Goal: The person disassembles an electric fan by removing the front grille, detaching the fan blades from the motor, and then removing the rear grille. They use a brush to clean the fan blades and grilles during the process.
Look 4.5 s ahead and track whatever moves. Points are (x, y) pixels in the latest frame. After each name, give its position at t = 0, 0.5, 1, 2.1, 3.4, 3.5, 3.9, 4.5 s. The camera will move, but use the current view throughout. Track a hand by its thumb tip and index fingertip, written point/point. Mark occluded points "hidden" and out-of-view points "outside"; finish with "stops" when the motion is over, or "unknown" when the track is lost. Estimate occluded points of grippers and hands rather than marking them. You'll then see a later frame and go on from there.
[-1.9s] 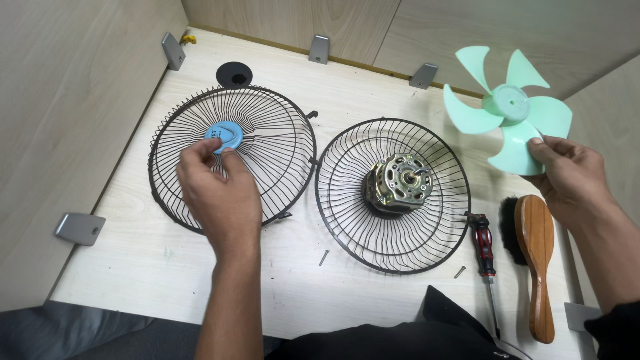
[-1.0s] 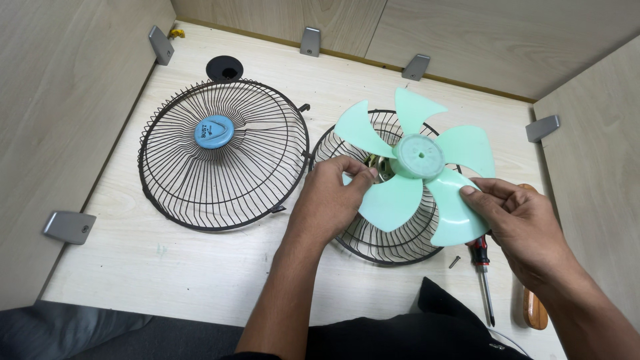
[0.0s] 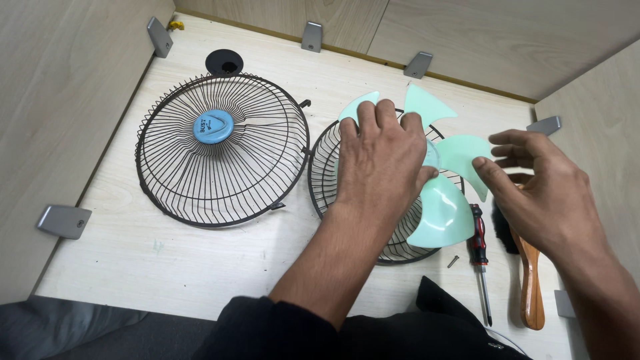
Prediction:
left hand: (428, 176)/(400, 134) (400, 181)/(409, 179) (420, 189)/(402, 163) (411, 185)/(412, 168) (438, 177)/(428, 143) (436, 189)/(415, 144) (410, 176)/(415, 168) (419, 173)/(413, 159)
right hand: (484, 165)/(507, 145) (458, 189)/(467, 166) (450, 220)/(447, 202) (430, 193)/(444, 166) (516, 260)/(555, 258) (512, 261)/(557, 258) (521, 271)/(553, 259) (518, 270)/(548, 258)

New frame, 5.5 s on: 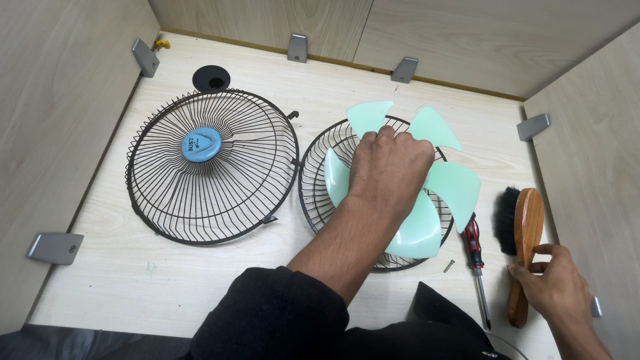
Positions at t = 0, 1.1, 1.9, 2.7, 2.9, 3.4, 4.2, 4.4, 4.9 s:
left hand: (401, 181)/(404, 175) (398, 179)/(404, 172) (404, 201)/(408, 184) (401, 195)/(408, 177) (405, 201)/(408, 169) (411, 200)/(419, 187) (416, 193)/(408, 162) (408, 196)/(412, 179) (411, 172)/(419, 171)

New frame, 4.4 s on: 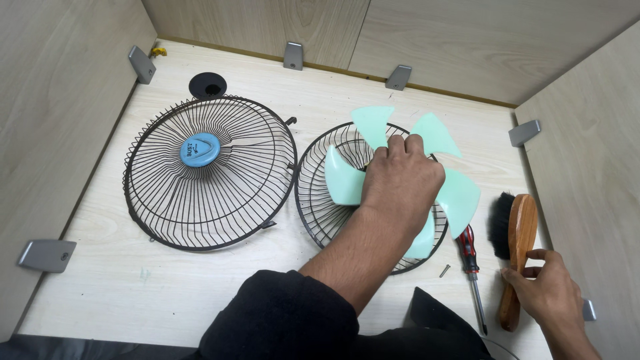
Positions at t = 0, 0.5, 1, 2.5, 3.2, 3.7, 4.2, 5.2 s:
left hand: (404, 199)/(408, 182) (407, 175)/(415, 174) (414, 199)/(421, 173) (428, 202)/(406, 160) (427, 199)/(406, 162) (414, 184)/(421, 152) (402, 190)/(412, 181) (415, 197)/(417, 182)

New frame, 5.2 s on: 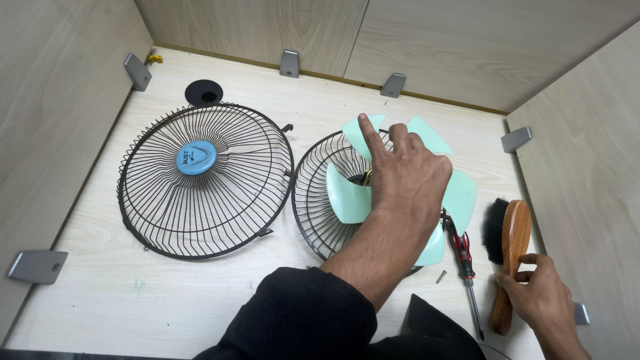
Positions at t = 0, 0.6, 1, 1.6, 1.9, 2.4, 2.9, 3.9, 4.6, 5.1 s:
left hand: (409, 202)/(411, 188) (409, 204)/(411, 186) (405, 209)/(398, 188) (408, 206)/(407, 188) (414, 220)/(409, 186) (418, 223)/(423, 208) (413, 218)/(411, 181) (405, 191)/(410, 183) (401, 193)/(415, 178) (407, 199)/(411, 185)

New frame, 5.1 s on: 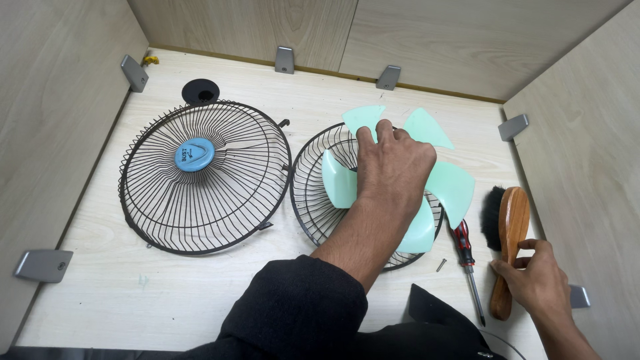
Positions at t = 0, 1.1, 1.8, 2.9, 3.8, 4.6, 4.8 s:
mint green fan blade: (404, 175) (400, 169) (407, 170) (402, 162) stops
front wire grille with blue cap: (204, 175) (204, 175) (204, 175) (203, 163) (209, 175) (196, 189) (194, 183)
left hand: (402, 190)/(405, 176) (387, 210)/(374, 160) (382, 192)/(389, 150) (231, 159)/(180, 131) (240, 249)/(229, 262) (244, 233)/(248, 234) (231, 227)/(235, 227)
right hand: (498, 265)/(529, 251) (451, 173)/(458, 145) (396, 199)/(416, 156) (535, 252)/(559, 250) (514, 263)/(526, 258) (515, 273)/(524, 265) (521, 268)/(529, 261)

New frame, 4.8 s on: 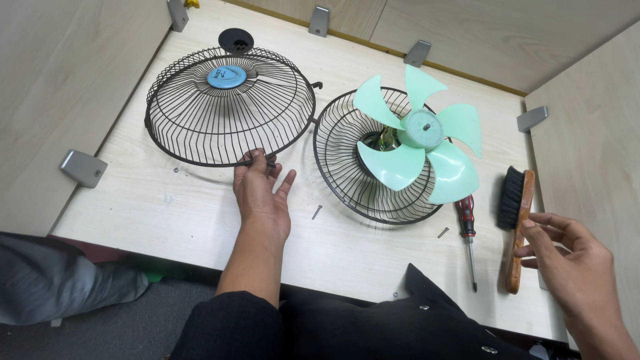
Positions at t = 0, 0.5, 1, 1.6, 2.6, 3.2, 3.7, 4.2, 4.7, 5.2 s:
front wire grille with blue cap: (230, 103) (199, 66) outside (492, 161) (407, 118) (404, 119) (401, 119) (403, 118) (417, 93) (355, 97)
left hand: (260, 150)/(263, 152) (210, 96)/(210, 92) (261, 57)/(278, 47) (388, 201)/(399, 206) (329, 147)/(336, 155) (332, 80)/(309, 90) (337, 76)/(319, 94) (339, 71)/(321, 93) (309, 45)/(329, 64) (247, 64)/(269, 72)
right hand: (527, 224)/(534, 221) (537, 226)/(547, 223) (639, 185)/(624, 150) (617, 196)/(571, 196) (487, 138)/(482, 165) (474, 116)/(509, 109) (463, 118)/(491, 121) (470, 114)/(494, 115) (504, 84)/(513, 86) (514, 110)/(517, 109)

